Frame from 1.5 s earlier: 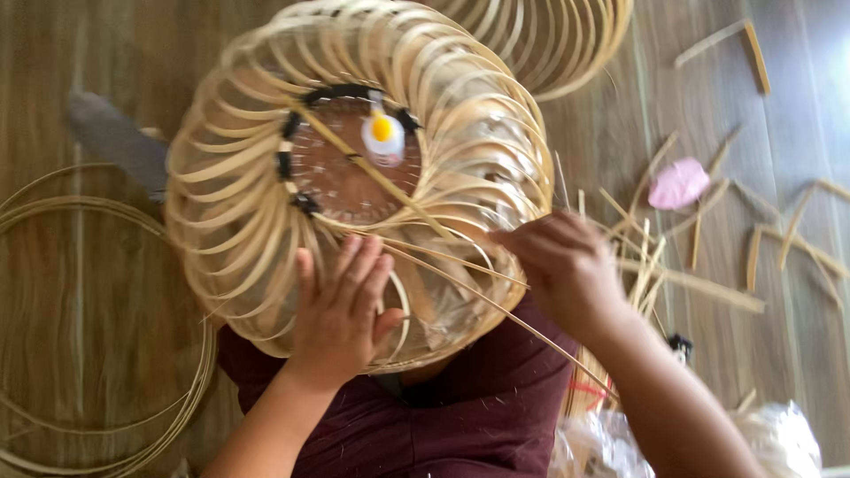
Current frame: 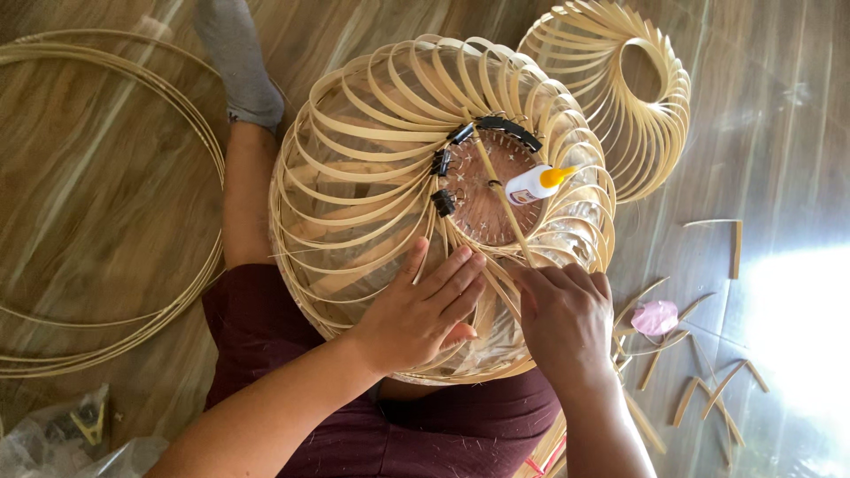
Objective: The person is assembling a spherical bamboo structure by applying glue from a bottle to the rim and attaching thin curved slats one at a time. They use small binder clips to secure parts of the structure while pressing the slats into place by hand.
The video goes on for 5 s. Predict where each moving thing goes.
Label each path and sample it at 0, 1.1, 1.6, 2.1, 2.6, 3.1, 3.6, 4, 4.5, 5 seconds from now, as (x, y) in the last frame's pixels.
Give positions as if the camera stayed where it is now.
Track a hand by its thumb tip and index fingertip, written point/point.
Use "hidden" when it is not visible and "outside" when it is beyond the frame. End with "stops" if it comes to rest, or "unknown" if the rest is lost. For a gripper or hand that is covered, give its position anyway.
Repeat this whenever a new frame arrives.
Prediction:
large bamboo slat sphere on mold: (441, 210) (440, 212) (436, 216) (436, 217) (435, 216) (437, 213) (434, 211) (433, 208) (434, 213) (446, 231)
white glue bottle with yellow nozzle: (534, 185) (534, 185) (600, 242) (536, 293) (525, 288) (527, 288) (539, 290) (548, 288) (585, 223) (526, 166)
left hand: (473, 337)/(478, 277) (490, 331)/(489, 258) (493, 334)/(493, 260) (493, 334)/(494, 262) (495, 334)/(494, 264) (497, 333)/(497, 262) (495, 332)/(495, 260) (494, 331)/(495, 259) stops
right hand: (521, 283)/(514, 268) (519, 219)/(573, 174) (582, 240)/(602, 215) (520, 301)/(553, 275) (510, 286)/(543, 266) (515, 285)/(547, 267) (527, 289)/(557, 274) (532, 286)/(564, 273) (575, 240)/(585, 210) (496, 174)/(535, 145)

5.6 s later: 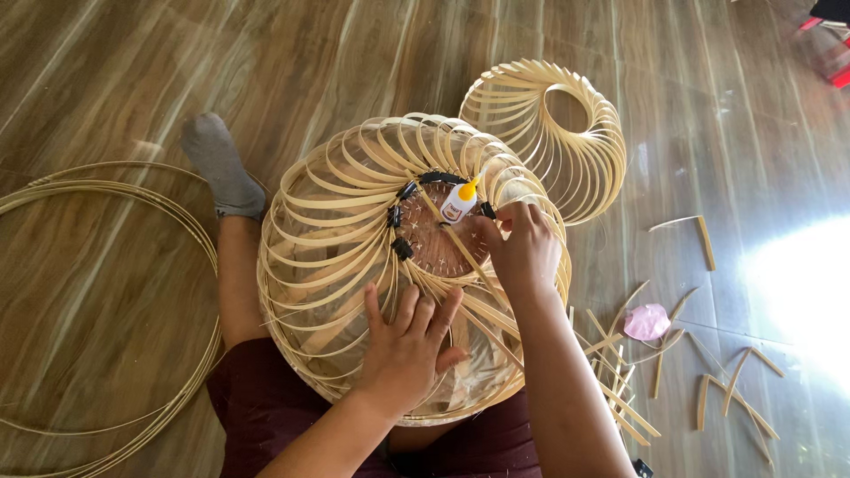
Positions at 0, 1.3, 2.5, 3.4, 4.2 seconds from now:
large bamboo slat sphere on mold: (413, 270) (406, 260) (404, 255) (419, 255) (416, 242)
black binder clip: (487, 211) (431, 271) (436, 251) stops
thin bamboo slat: hidden (486, 343) (486, 343) hidden (485, 384)
left hand: (465, 351)/(454, 289) (465, 351)/(451, 288) (462, 349)/(453, 284) (468, 329)/(459, 275) (454, 328)/(448, 273)
right hand: (480, 220)/(504, 219) (443, 274)/(450, 259) (468, 283)/(474, 254) (476, 409)/(472, 384) outside/(469, 466)

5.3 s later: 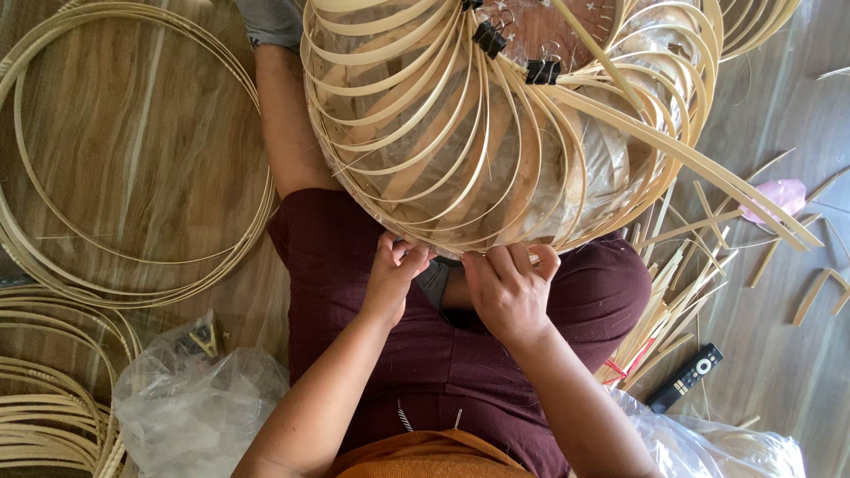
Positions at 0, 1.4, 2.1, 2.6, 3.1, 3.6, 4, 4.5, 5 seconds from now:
large bamboo slat sphere on mold: (511, 80) (503, 85) (500, 98) (498, 100) (503, 111) (472, 99) (492, 83) (490, 92) (532, 100)
knife with wooden handle: hidden hidden hidden hidden hidden hidden hidden (636, 302) (607, 338)
thin bamboo slat: (521, 166) (517, 149) (512, 150) (515, 152) (515, 148) hidden hidden hidden hidden
left hand: (422, 245)/(409, 227) (425, 236)/(411, 216) (417, 241)/(408, 211) (380, 214)/(389, 199) (380, 216)/(387, 199) (423, 257)/(420, 224) (412, 278)/(415, 258) (415, 278)/(416, 260) (553, 397)/(554, 322)
right hand: (467, 256)/(472, 259) (459, 251)/(463, 250) (468, 258)/(467, 240) (463, 262)/(453, 244) (463, 263)/(444, 238) (683, 312)/(692, 303) (610, 326)/(610, 325) (629, 324)/(631, 322) (632, 408)/(633, 395)

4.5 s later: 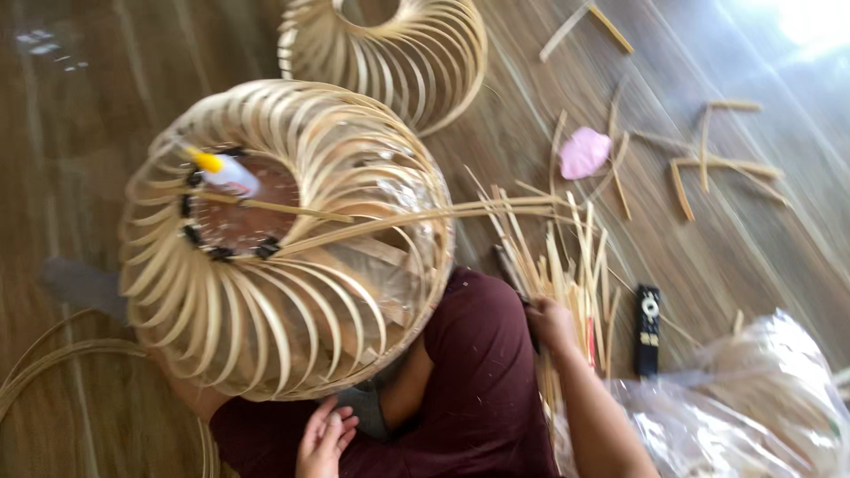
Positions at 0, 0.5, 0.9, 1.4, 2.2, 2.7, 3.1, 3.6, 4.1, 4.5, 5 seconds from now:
large bamboo slat sphere on mold: (287, 239) (231, 261) stops
knife with wooden handle: (518, 285) (487, 340) (363, 431) outside (216, 471) (221, 445) (231, 423) (239, 406) (261, 410) (254, 403) (243, 418)
thin bamboo slat: (425, 216) (425, 216) (425, 216) (425, 216) (425, 216) (425, 216) (425, 216) (425, 216) (393, 201) (393, 215) (387, 237)
left hand: (337, 410)/(335, 392) (425, 437)/(394, 376) (325, 454)/(319, 435) outside outside outside (259, 410)/(238, 408) (264, 379)/(262, 368) (285, 393)/(287, 371) (279, 393)/(281, 368) (277, 410)/(283, 384)
right hand: (526, 305)/(531, 301) (542, 379)/(535, 368) (556, 300)/(576, 289) (366, 366)/(362, 354) (342, 358)/(333, 351) (384, 326)/(378, 319) (432, 263)/(427, 256) (470, 231)/(466, 192) (497, 206)/(482, 187) (489, 262)/(466, 258) (399, 355)/(395, 336)

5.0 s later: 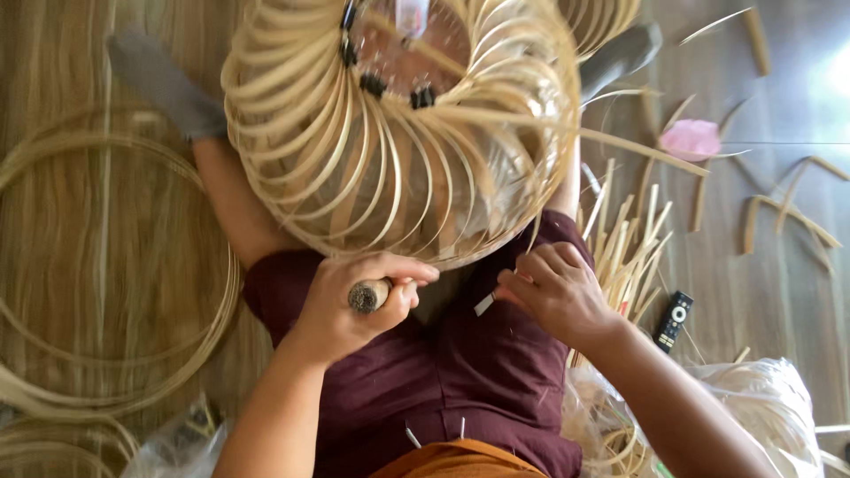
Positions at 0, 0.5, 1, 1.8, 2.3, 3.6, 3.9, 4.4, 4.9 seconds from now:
large bamboo slat sphere on mold: (401, 100) (405, 110) (414, 108) (414, 112) (444, 108) (448, 110) (442, 112) (468, 107) (468, 108)
knife with wooden handle: (376, 291) (373, 266) (373, 258) (379, 259) (509, 290) (512, 252) (543, 255) (551, 233) (551, 236)
thin bamboo slat: (538, 179) (468, 173) (447, 176) (447, 177) hidden hidden hidden hidden hidden
thin bamboo slat: (578, 131) (578, 131) (578, 131) (578, 131) (578, 131) (578, 131) (578, 131) (545, 147) (522, 175)
left hand: (407, 297)/(425, 275) (398, 260)/(405, 242) (395, 247)/(399, 229) (404, 247)/(405, 230) (521, 321)/(542, 256) (483, 284)/(483, 233) (574, 274)/(602, 258) (538, 230)/(551, 220) (527, 228)/(536, 220)
right hand: (496, 296)/(502, 278) (454, 271)/(450, 266) (448, 269)/(449, 267) (455, 275)/(445, 264) (457, 286)/(463, 266) (465, 266)/(476, 254) (459, 276)/(461, 255) (610, 208)/(631, 196) (486, 260)/(493, 256)

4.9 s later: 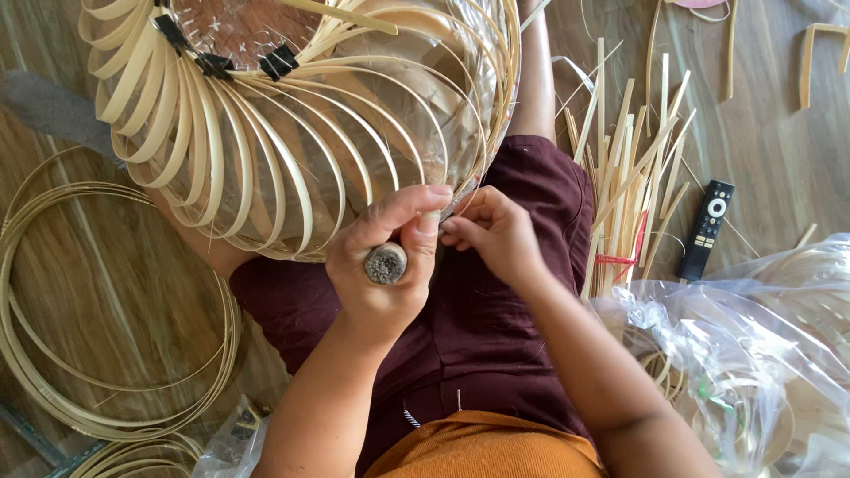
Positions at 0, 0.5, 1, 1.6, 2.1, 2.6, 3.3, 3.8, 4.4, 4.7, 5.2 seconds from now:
large bamboo slat sphere on mold: (303, 82) (310, 85) (312, 86) (339, 77) (316, 82) (315, 84) (328, 88) (303, 133) (316, 88) (321, 82) (330, 69)
knife with wooden handle: (389, 258) (382, 257) (435, 270) (526, 210) (675, 188) (612, 231) (598, 260) stops
left hand: (431, 207)/(436, 197) (422, 203)/(422, 190) (492, 238)/(498, 216) (435, 270)/(412, 226) (424, 274)/(421, 234) (423, 272)/(427, 232) (298, 297)/(271, 280) (361, 319)/(358, 291) (502, 241)/(479, 173) (505, 229)/(475, 168) (499, 219)/(474, 159)
right hand: (449, 222)/(457, 214) (435, 221)/(445, 215) (452, 215)/(443, 216) (480, 216)/(477, 209) (625, 185)/(610, 186) (594, 236)/(610, 244) (486, 202)/(499, 167) (488, 151)/(487, 119) (487, 133)/(493, 126) (477, 135)/(483, 142) (477, 130)/(482, 133)

